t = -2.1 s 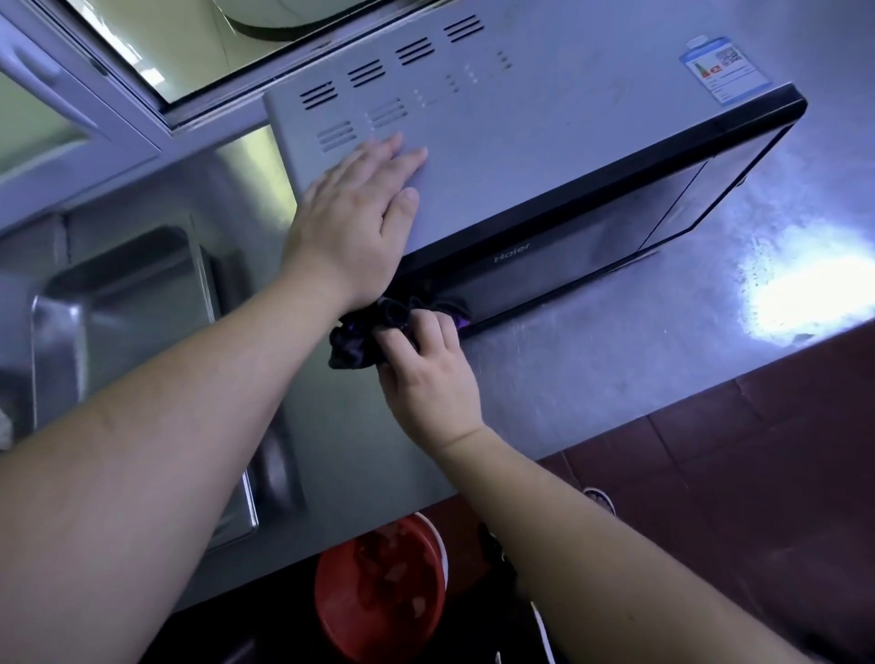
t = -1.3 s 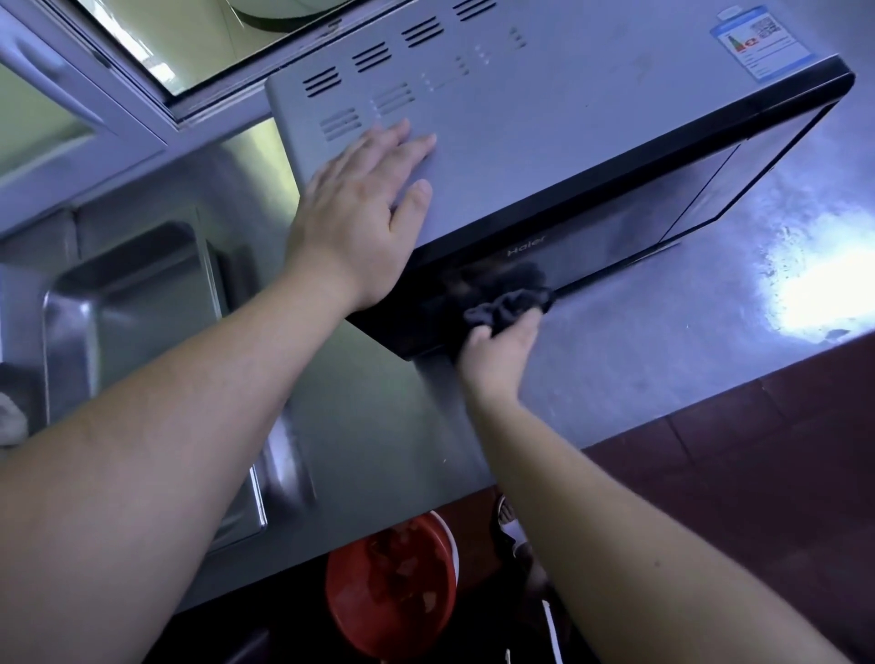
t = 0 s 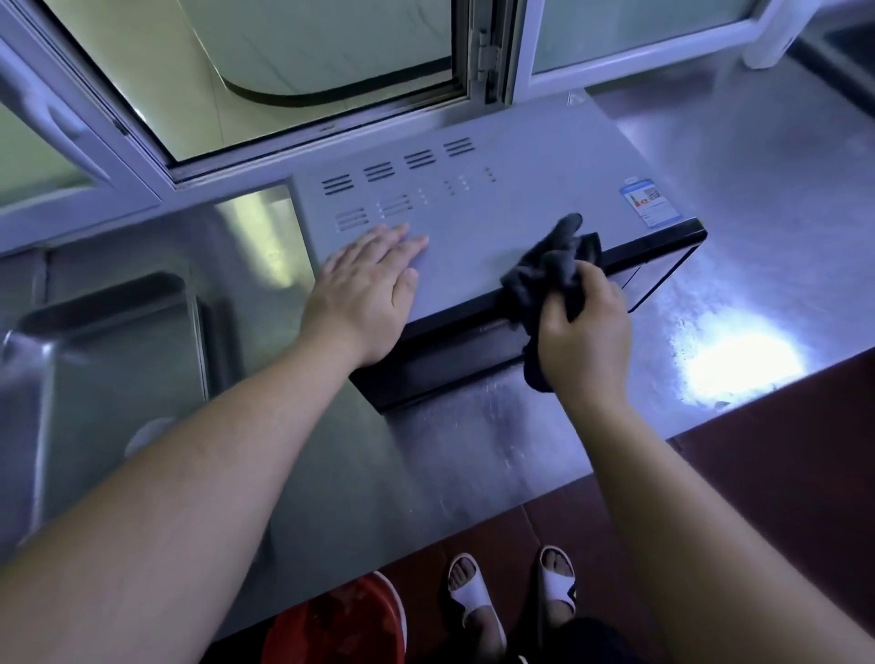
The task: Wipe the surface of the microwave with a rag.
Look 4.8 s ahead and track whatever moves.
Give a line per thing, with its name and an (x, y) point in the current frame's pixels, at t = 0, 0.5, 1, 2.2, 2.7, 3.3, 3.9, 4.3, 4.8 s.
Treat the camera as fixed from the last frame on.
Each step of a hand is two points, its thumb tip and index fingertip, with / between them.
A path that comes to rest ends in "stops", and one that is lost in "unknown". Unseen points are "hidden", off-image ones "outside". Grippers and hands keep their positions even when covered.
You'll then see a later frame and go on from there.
dark grey rag: (547, 281) (532, 297) (620, 268) (727, 238) (692, 219) (640, 316) (642, 307) (677, 226) (625, 215)
left hand: (407, 266)/(417, 236) (412, 267)/(416, 233) (423, 258)/(416, 242) (622, 158)/(596, 135) (616, 164)/(593, 138) (623, 156)/(595, 134) stops
right hand: (559, 292)/(561, 269) (540, 292)/(539, 271) (630, 259)/(626, 250) (736, 215)/(724, 209) (696, 218)/(694, 216) (636, 293)/(625, 306) (638, 283)/(628, 288) (682, 225)/(683, 232) (631, 217)/(619, 220)

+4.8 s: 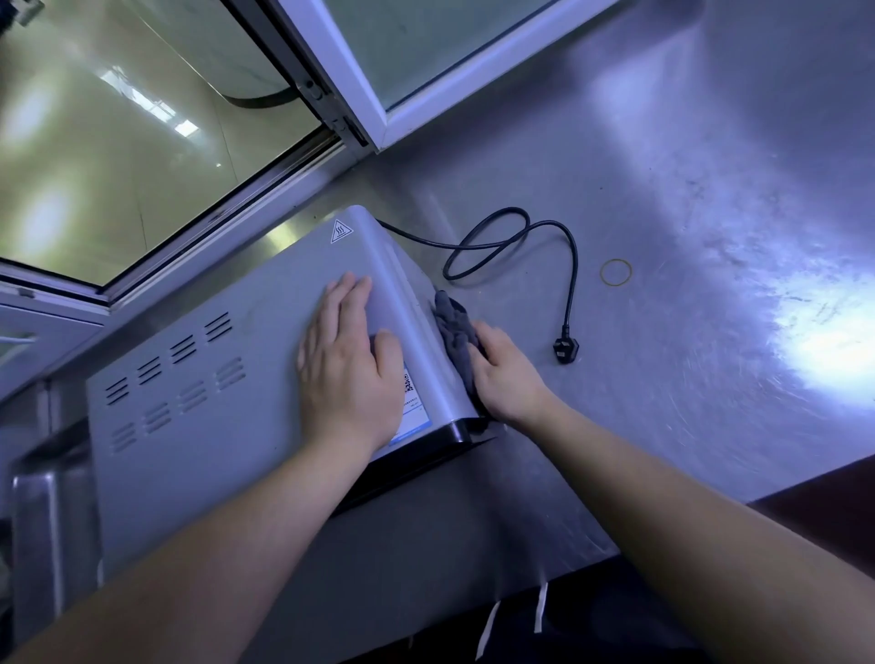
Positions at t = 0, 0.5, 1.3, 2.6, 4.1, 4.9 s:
dark grey rag: (457, 340) (487, 387) (416, 302) (458, 324) (447, 297) (381, 276)
right hand: (462, 342)/(451, 346) (489, 388)/(476, 374) (431, 319)/(413, 305) (457, 322)/(443, 325) (453, 291)/(442, 300) (397, 297)/(400, 264)

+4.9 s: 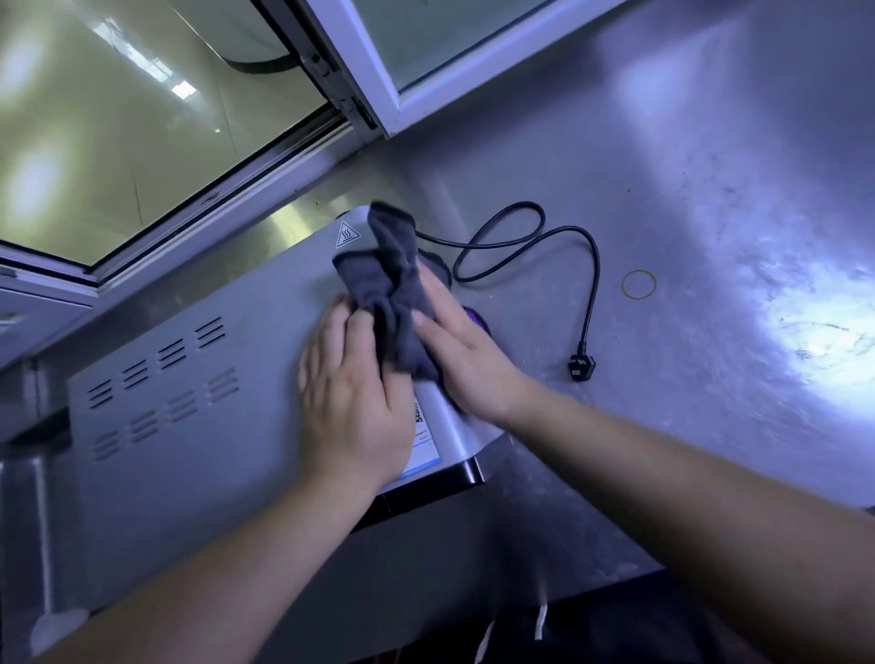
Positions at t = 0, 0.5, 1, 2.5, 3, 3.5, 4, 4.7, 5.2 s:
dark grey rag: (390, 288) (436, 281) (469, 364) (354, 229) (428, 362) (395, 560) (397, 596) (435, 457) (434, 495)
silver microwave with black door and cord: (273, 411) (273, 411) (273, 411) (282, 418) (268, 421) (254, 448) (228, 450) (227, 421) (227, 421)
left hand: (388, 355)/(365, 308) (379, 355)/(368, 296) (380, 355)/(367, 297) (264, 508)/(201, 479) (208, 487)/(177, 424) (162, 505)/(157, 431) (145, 449)/(160, 389) (259, 334)/(244, 294) (250, 332)/(239, 290)
right hand: (408, 313)/(410, 273) (444, 271)/(428, 267) (479, 362)/(455, 358) (359, 224)/(368, 224) (434, 354)/(449, 347) (400, 574)/(409, 557) (403, 582)/(403, 581) (437, 440)/(429, 434) (441, 460)/(431, 466)

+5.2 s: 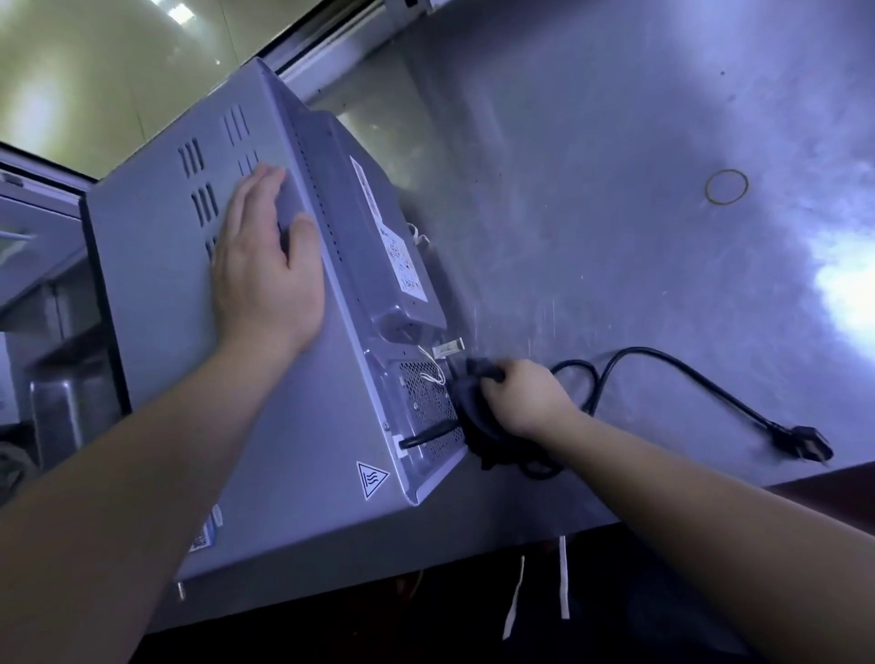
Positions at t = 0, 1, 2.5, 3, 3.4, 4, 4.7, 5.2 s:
dark grey rag: (481, 415) (431, 371) (465, 356) (460, 360) (524, 361) (488, 403) (496, 369) (453, 373)
right hand: (490, 379)/(478, 386) (458, 389)/(432, 371) (458, 343)/(463, 321) (450, 338)/(454, 344) (539, 325)/(534, 331) (495, 384)/(489, 386) (498, 342)/(499, 350) (445, 343)/(447, 356)

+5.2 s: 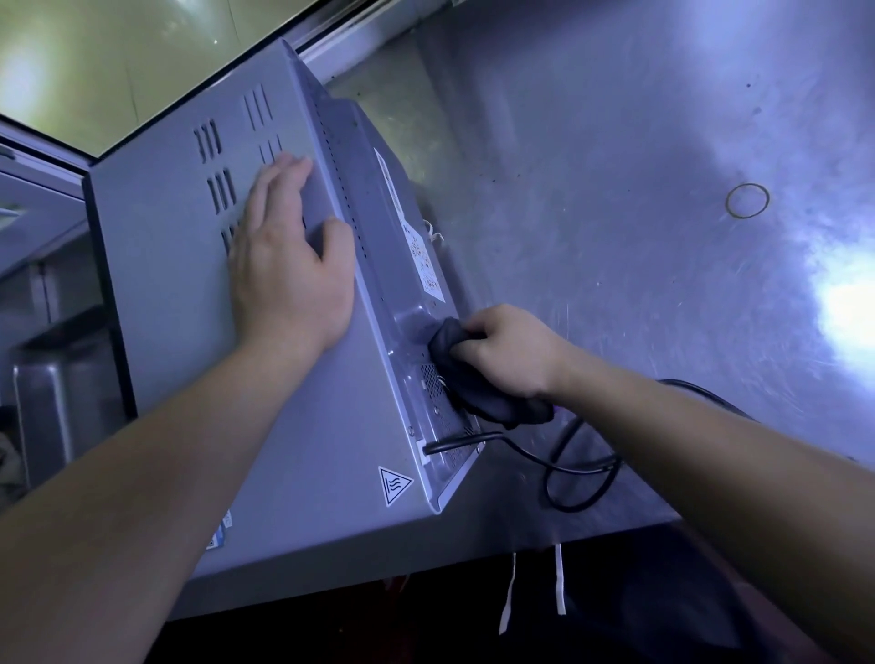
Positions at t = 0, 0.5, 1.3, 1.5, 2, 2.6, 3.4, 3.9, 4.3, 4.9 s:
dark grey rag: (472, 376) (420, 333) (510, 286) (464, 255) (445, 202) (473, 317) (428, 200) (406, 144) (414, 180) (454, 293)
left hand: (319, 218)/(300, 161) (308, 218)/(299, 161) (307, 219)/(297, 161) (306, 222)/(299, 162) (303, 227)/(296, 163) (306, 225)/(299, 162) stops
right hand: (464, 346)/(466, 360) (436, 353)/(428, 341) (530, 243)/(517, 243) (469, 230)/(470, 218) (456, 203)/(457, 167) (476, 324)/(452, 303) (414, 173)/(405, 183) (418, 154)/(401, 133) (429, 196)/(414, 174) (468, 327)/(455, 290)

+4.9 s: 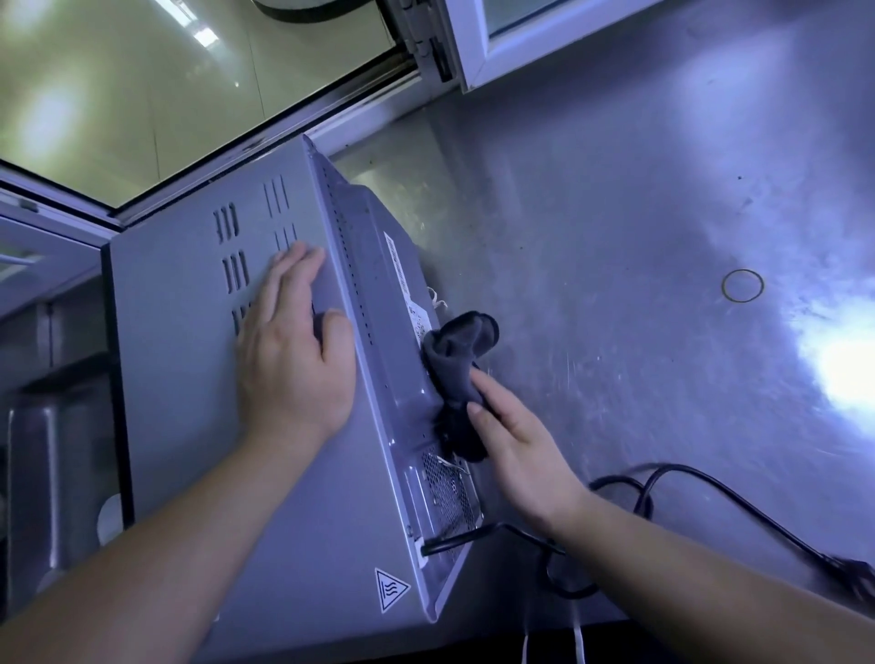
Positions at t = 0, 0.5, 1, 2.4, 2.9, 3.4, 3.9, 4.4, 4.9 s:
dark grey rag: (457, 372) (403, 237) (370, 221) (360, 255) (388, 338) (336, 167) (385, 196) (418, 241) (299, 132)
right hand: (470, 407)/(457, 368) (416, 269)/(404, 242) (401, 269)/(379, 240) (380, 275)/(360, 247) (403, 343)/(381, 304) (344, 163)/(332, 163) (371, 177)/(380, 210) (398, 215)/(400, 232) (308, 140)/(313, 144)

